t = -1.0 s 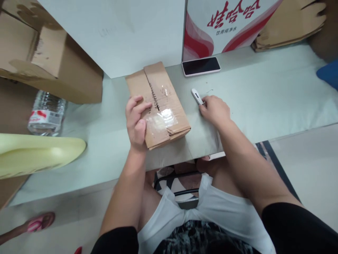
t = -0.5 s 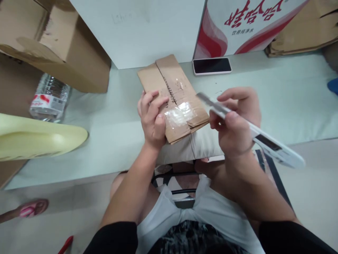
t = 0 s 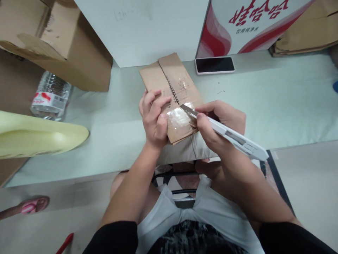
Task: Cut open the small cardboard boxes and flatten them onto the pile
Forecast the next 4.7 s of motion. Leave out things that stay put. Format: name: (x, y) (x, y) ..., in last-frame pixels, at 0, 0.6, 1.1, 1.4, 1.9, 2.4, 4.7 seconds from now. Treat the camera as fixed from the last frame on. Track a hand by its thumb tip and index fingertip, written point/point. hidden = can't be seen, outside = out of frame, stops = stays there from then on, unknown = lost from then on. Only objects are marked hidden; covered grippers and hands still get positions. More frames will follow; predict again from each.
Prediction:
small brown cardboard box: (173, 97) (175, 97) (177, 98) (175, 97) (161, 84) (159, 75) (164, 107)
white utility knife: (228, 133) (235, 135) (253, 118) (261, 110) (208, 109) (212, 110) (212, 110)
left hand: (163, 115)/(172, 100) (163, 116)/(171, 100) (162, 114)/(170, 99) (156, 110)/(163, 97) (136, 99)/(139, 92) (129, 92)/(123, 82) unknown
right hand: (197, 115)/(193, 118) (201, 121)/(198, 125) unknown

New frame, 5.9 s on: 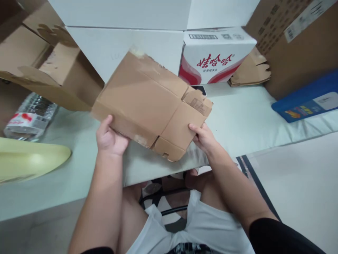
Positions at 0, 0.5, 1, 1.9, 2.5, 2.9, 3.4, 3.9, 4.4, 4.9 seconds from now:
small brown cardboard box: (152, 104) hidden hidden (250, 73) stops
small brown cardboard box: (57, 74) (57, 74) (57, 74) (57, 74) (20, 80) (51, 96) (132, 160) (144, 145) (145, 137) (154, 127)
left hand: (111, 114)/(115, 112) (118, 114)/(126, 113) (140, 117)/(143, 120) (150, 120)/(143, 123) (104, 122)/(117, 129) (31, 145)/(49, 148) (86, 118)/(115, 119) (87, 112)/(119, 115) (76, 115)/(119, 116) (92, 125)/(125, 134)

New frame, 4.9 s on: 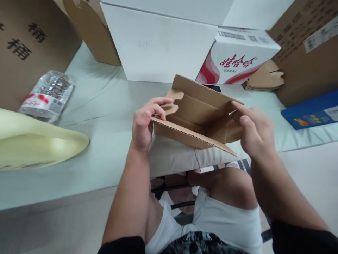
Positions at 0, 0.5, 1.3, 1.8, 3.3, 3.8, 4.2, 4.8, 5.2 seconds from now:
small brown cardboard box: (196, 119) (195, 115) (180, 107) (195, 103) (187, 108) (191, 108) (192, 108) (195, 108) (196, 108)
white utility knife: (214, 126) (214, 126) (214, 126) (214, 126) (206, 121) (268, 122) (256, 128) (264, 124) (269, 124)
left hand: (146, 109)/(163, 123) (169, 106)/(164, 97) (142, 104)/(149, 99) (170, 118)/(171, 124) (177, 131)/(179, 118) (186, 135)/(185, 117) (189, 135)/(188, 118) (191, 136)/(189, 119) (192, 136)/(191, 119)
right hand: (242, 116)/(230, 103) (223, 122)/(241, 104) (223, 116)/(207, 111) (218, 123)/(206, 110) (206, 125)/(204, 122) (265, 125)/(260, 115) (239, 130)/(237, 123) (245, 129)/(239, 122) (252, 128)/(243, 118)

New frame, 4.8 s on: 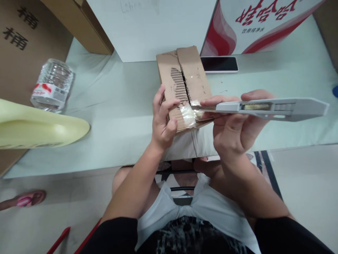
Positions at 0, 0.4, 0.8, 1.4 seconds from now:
white utility knife: (264, 108) (273, 107) (275, 111) (278, 103)
right hand: (237, 115)/(234, 105) (250, 114)/(243, 99) (252, 117)/(238, 99) (270, 113)/(257, 92)

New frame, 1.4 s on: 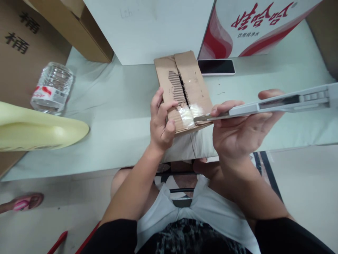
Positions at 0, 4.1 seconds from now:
small brown cardboard box: (182, 92) (167, 100)
white utility knife: (272, 104) (224, 96)
right hand: (263, 115)/(251, 94) (223, 99)/(218, 99)

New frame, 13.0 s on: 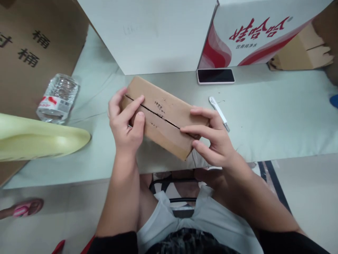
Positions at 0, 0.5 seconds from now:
small brown cardboard box: (161, 119) (162, 87)
left hand: (142, 109)/(142, 103) (113, 99)/(127, 97)
right hand: (196, 140)/(182, 130) (216, 124)/(202, 97)

